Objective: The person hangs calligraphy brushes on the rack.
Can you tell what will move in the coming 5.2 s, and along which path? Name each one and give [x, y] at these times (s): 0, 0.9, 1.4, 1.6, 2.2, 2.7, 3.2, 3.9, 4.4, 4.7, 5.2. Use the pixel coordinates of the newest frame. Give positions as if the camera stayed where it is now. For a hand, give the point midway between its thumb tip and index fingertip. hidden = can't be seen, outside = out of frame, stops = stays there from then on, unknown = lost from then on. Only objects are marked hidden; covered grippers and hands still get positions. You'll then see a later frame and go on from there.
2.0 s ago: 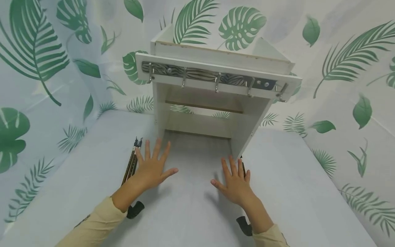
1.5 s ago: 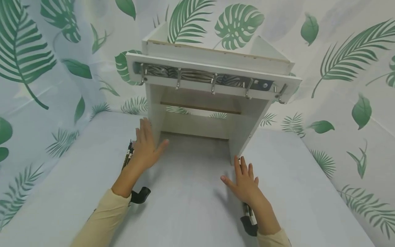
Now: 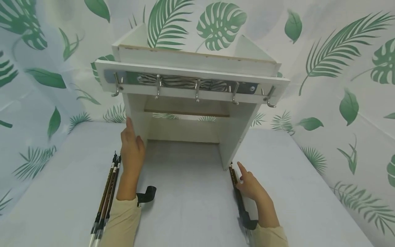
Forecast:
slim reddish-brown calligraphy brush: [238, 190] [238, 190] [239, 190] [239, 190] [247, 182] [252, 172] [260, 167] [269, 159] [265, 158] stops
right hand: [244, 173] [244, 177] [245, 181] [246, 180] [251, 172] [257, 164] [267, 158] [277, 152] [272, 153] stops

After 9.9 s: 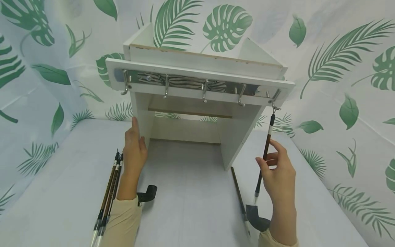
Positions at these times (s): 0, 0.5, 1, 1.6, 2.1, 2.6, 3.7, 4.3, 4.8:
slim reddish-brown calligraphy brush: [265, 156] [262, 151] [258, 149] [254, 144] stops
right hand: [271, 149] [268, 148] [263, 146] [255, 149] [253, 152] [250, 157] [245, 173] [244, 176] [242, 178]

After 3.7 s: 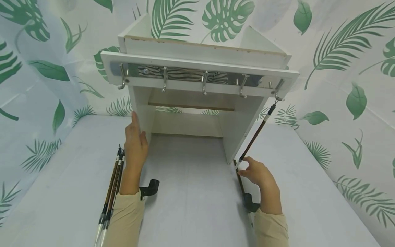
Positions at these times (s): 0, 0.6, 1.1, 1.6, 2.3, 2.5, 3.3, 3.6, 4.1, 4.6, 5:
thick brown calligraphy brush: [242, 188] [242, 188] [242, 187] [243, 185] [244, 180] [244, 177] [254, 162] [258, 155] [263, 149] [264, 148] [268, 147]
right hand: [248, 167] [247, 170] [245, 172] [246, 172] [249, 171] [250, 168] [262, 151] [268, 147] [272, 144] [275, 142] [279, 141]

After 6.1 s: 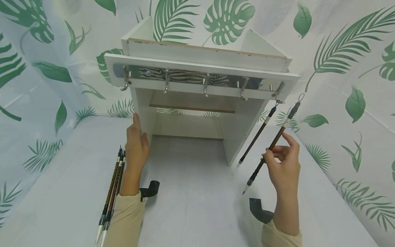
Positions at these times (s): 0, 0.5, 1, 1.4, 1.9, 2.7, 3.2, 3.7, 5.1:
thick brown calligraphy brush: [272, 148] [268, 147] [265, 145] [262, 145] [255, 145] [245, 147] [243, 149] stops
right hand: [282, 141] [279, 141] [276, 141] [272, 141] [265, 143] [255, 147] [252, 149] stops

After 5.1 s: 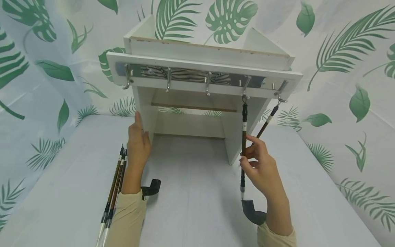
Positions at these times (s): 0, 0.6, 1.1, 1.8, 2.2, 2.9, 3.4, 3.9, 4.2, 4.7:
thick brown calligraphy brush: [244, 149] [241, 149] [236, 146] [226, 144] stops
left hand: [149, 122] [149, 122] [149, 122] [149, 122] [149, 122] [148, 122] [147, 123] [118, 162] [113, 176] [117, 172]
right hand: [251, 147] [246, 147] [241, 147] [244, 144] [263, 138] [295, 118] [258, 119] stops

